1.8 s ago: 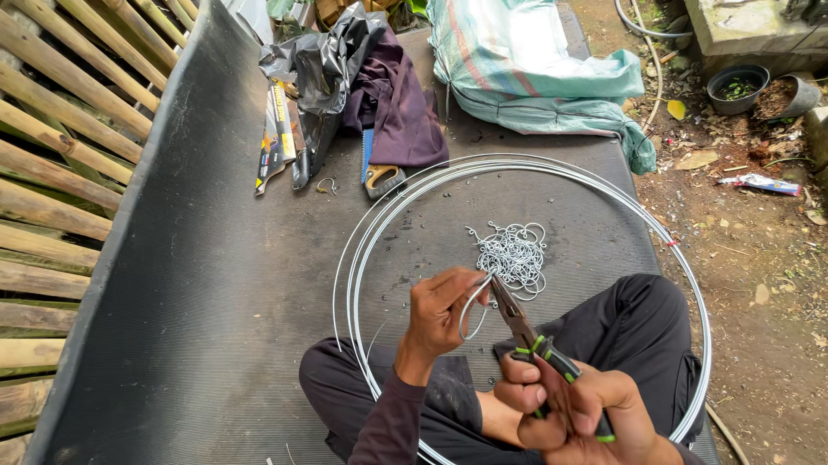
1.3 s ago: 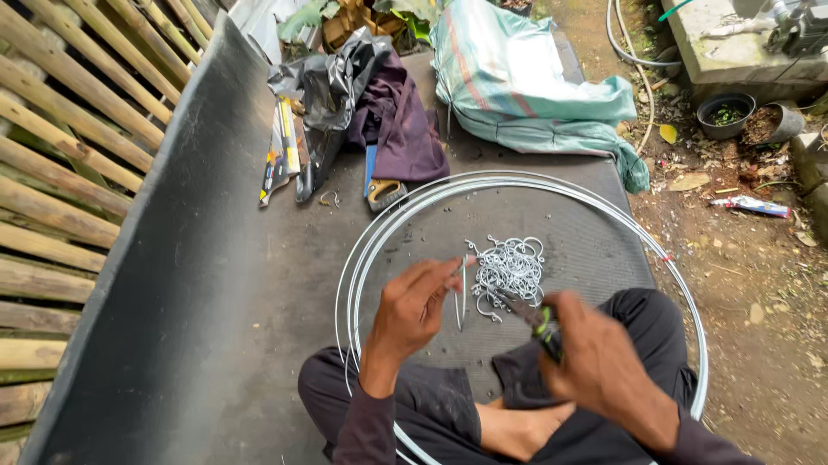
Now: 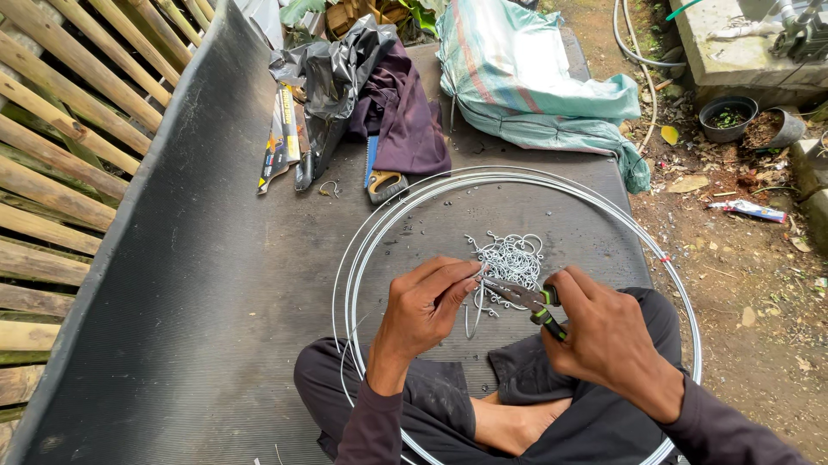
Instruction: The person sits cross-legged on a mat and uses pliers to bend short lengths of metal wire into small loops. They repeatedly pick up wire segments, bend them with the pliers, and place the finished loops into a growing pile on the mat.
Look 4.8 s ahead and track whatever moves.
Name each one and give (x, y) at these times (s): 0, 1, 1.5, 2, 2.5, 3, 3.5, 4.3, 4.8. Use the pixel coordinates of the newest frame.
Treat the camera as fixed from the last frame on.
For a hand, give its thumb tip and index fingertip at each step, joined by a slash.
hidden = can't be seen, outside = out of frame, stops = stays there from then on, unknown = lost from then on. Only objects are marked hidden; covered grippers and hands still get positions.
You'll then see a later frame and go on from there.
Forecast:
green and black pliers: (536, 304) (512, 346) (496, 354) (496, 354) (496, 354) (496, 354) (484, 352) (516, 297) (506, 298)
curved silver wire hook: (475, 307) (468, 285) (493, 293) (507, 270) (493, 271) (495, 237) hidden hidden hidden
left hand: (476, 279)/(478, 262) (467, 297)/(468, 280) (478, 306)/(468, 293) (486, 289)/(478, 289) (492, 281)/(485, 290) (458, 276)/(469, 247) (467, 299)/(483, 278) (465, 280)/(469, 263) (445, 288)/(446, 276)
right hand: (548, 328)/(553, 291) (522, 398)/(496, 354) (489, 310)/(473, 289) (540, 261)/(516, 276) (514, 242)/(525, 270) (494, 257)/(491, 246) (491, 357)/(489, 338) (518, 318)/(514, 281) (525, 312)/(518, 265)

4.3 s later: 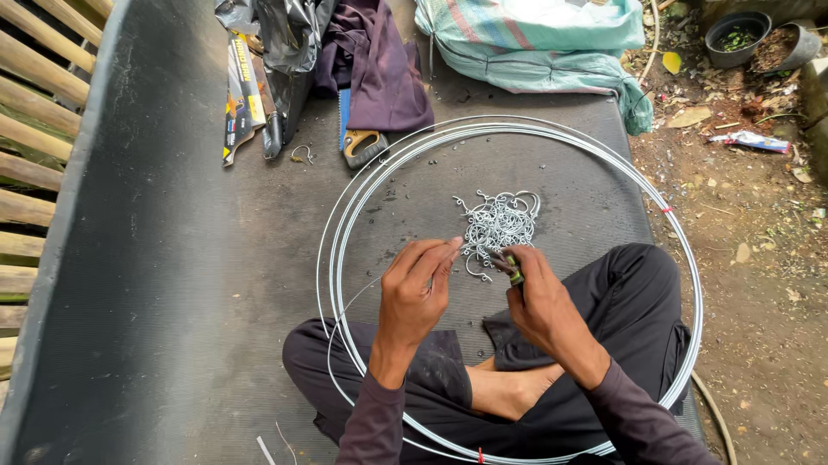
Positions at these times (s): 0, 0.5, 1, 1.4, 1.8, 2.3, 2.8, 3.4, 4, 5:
green and black pliers: (510, 267) (499, 274) (484, 288) (484, 289) (485, 293) (487, 298) (498, 332) (495, 279) (494, 252) hidden
curved silver wire hook: hidden hidden (526, 263) (533, 262) (536, 265) (538, 273) (568, 321) (529, 262) hidden hidden
left hand: (453, 256)/(456, 238) (432, 268)/(431, 257) (450, 295)/(450, 280) (455, 296)/(456, 279) (459, 300)/(458, 282) (460, 306)/(460, 289) (476, 341)/(477, 325) (468, 285)/(468, 273) (537, 211)/(524, 201) (533, 201)/(526, 203)
right hand: (513, 287)/(508, 248) (520, 284)/(511, 235) (499, 288)/(493, 240) (497, 288)/(492, 244) (500, 295)/(491, 248) (496, 295)/(491, 262) (484, 283)/(498, 283) (478, 276)/(491, 263) (472, 244)/(482, 237) (477, 244)/(486, 243)

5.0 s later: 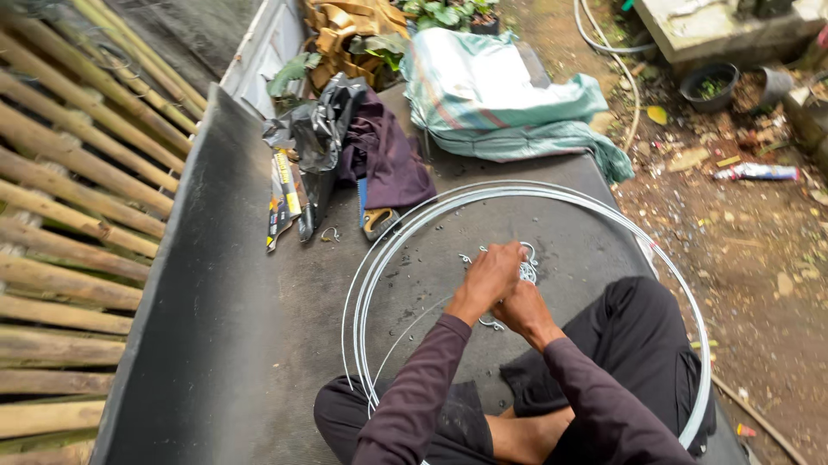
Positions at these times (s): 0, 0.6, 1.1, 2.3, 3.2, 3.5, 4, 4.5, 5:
green and black pliers: hidden (501, 291) (499, 335) (481, 356) (481, 356) (481, 356) (481, 356) (497, 364) (507, 347)
curved silver wire hook: hidden hidden hidden (554, 340) (518, 251) (507, 270) (511, 312) (448, 290) (429, 304)
left hand: (525, 249)/(521, 252) (530, 247)/(532, 253) (501, 231)/(505, 244) (499, 337)/(492, 320) (460, 294)/(464, 279) (430, 273)/(434, 260) (488, 287)/(491, 294) (426, 301)/(437, 298) (408, 311)/(422, 325)
right hand: (483, 293)/(492, 292) (488, 287)/(501, 279) (495, 332)/(491, 311) (523, 332)/(514, 312) (512, 296)/(506, 297) (508, 302)/(484, 272) (506, 332)/(486, 290) (524, 375)/(492, 345) (498, 356)/(513, 363)

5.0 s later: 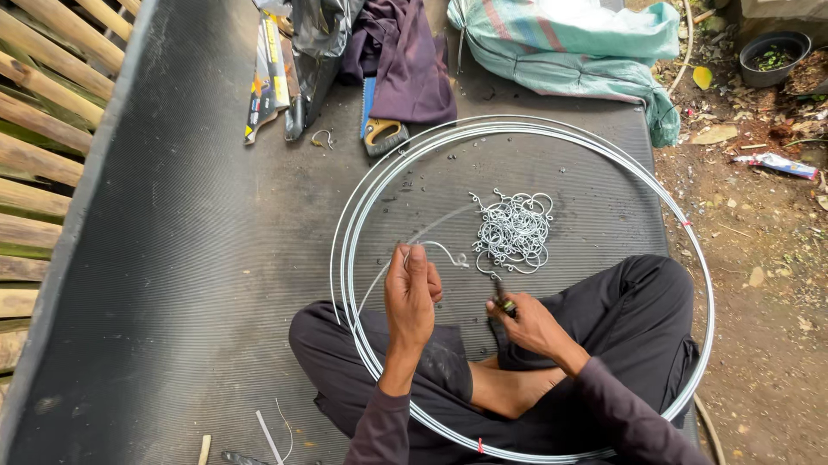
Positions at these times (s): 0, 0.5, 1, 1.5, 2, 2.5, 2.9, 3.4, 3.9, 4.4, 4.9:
green and black pliers: (505, 302) (519, 284) (532, 281) (539, 297) (539, 302) (531, 312) (528, 319) (522, 324) (505, 310) (520, 295) (520, 309)
curved silver wire hook: (437, 247) (465, 253) (476, 263) (486, 282) (490, 283) (484, 287) (484, 289) (482, 294) (453, 269) (467, 277) (486, 305)
left hand: (413, 250)/(425, 268) (432, 254)/(441, 289) (445, 259)/(454, 293) (460, 269)/(453, 299) (462, 270)/(451, 303) (457, 275)/(447, 304) (460, 275)/(446, 305) (460, 276)/(443, 305) (428, 265)/(434, 291) (446, 273)/(467, 282) (472, 290)/(479, 274)
right hand: (487, 306)/(499, 315) (515, 289)/(515, 257) (534, 279)/(531, 245) (543, 296)/(543, 271) (546, 299)/(539, 281) (528, 308)/(524, 289) (525, 318)/(520, 303) (512, 321)/(511, 309) (489, 320)/(487, 314) (493, 306)/(493, 306) (508, 309)/(500, 302)

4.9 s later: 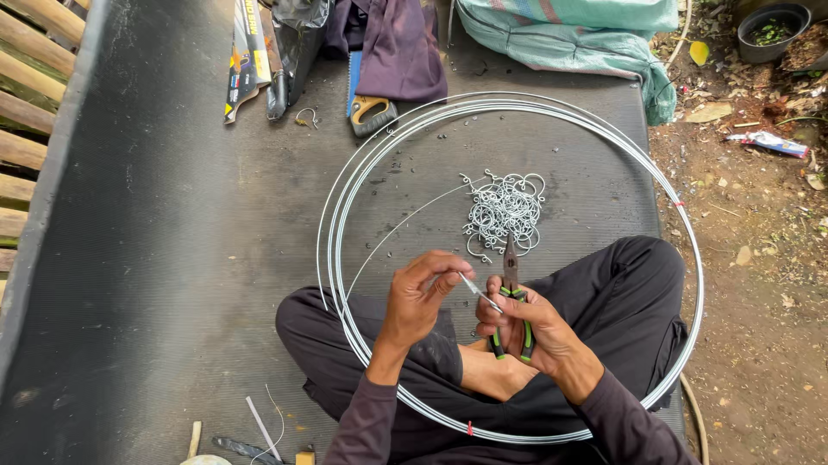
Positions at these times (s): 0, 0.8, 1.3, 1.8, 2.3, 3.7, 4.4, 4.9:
green and black pliers: (511, 294) (517, 273) (532, 270) (540, 278) (542, 335) (544, 379) (515, 289) (523, 311)
curved silver wire hook: (476, 289) (478, 318) (494, 339) (480, 331) (463, 363) (447, 350) (482, 310) (508, 281)
left hand: (462, 275)/(470, 258) (462, 274)/(473, 265) (477, 287)/(494, 274) (477, 293)/(493, 284) (484, 308)/(492, 300) (479, 325)/(492, 314) (462, 247)/(455, 248) (480, 268)/(473, 277)
right hand: (498, 293)/(491, 286) (504, 276)/(508, 254) (535, 273)/(532, 241) (530, 265)/(546, 261) (520, 348)/(529, 344) (563, 423)/(547, 418) (496, 305)/(519, 305) (502, 296)/(512, 290)

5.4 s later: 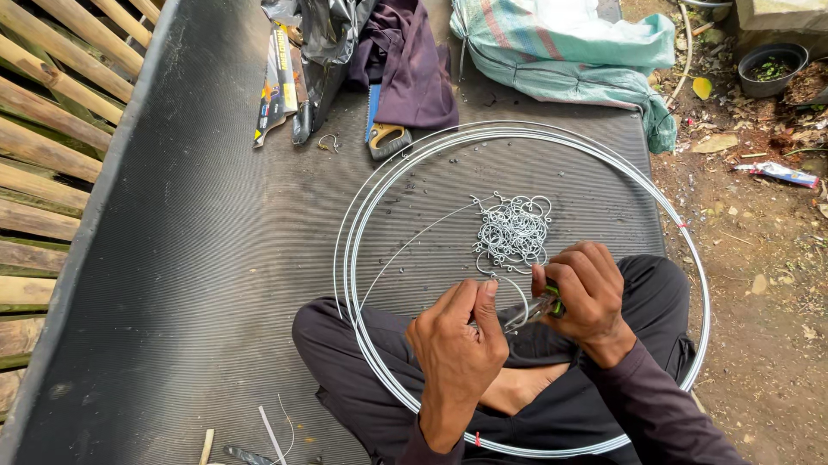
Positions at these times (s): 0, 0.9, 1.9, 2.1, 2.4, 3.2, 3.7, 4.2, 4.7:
green and black pliers: (545, 305) (515, 299) (514, 317) (513, 316) (520, 327) (505, 317) (510, 308) (520, 321) (538, 291)
curved silver wire hook: (516, 291) (475, 266) (487, 302) (489, 305) (496, 313) (451, 262) (440, 277) (491, 330) hidden
left hand: (490, 280)/(481, 308) (459, 276)/(447, 306) (475, 287)/(491, 301) (476, 287)/(493, 302) (484, 295)/(499, 315) (434, 255)/(456, 262) (416, 261)/(441, 280) (474, 289)/(491, 309) (437, 259)/(427, 243)
right hand: (535, 260)/(549, 272) (495, 309)/(493, 281) (512, 324)/(504, 295) (510, 326)/(500, 294) (512, 334)/(504, 309) (483, 325)/(480, 330) (482, 309)/(474, 309) (498, 330)/(493, 328) (511, 289)/(510, 293)

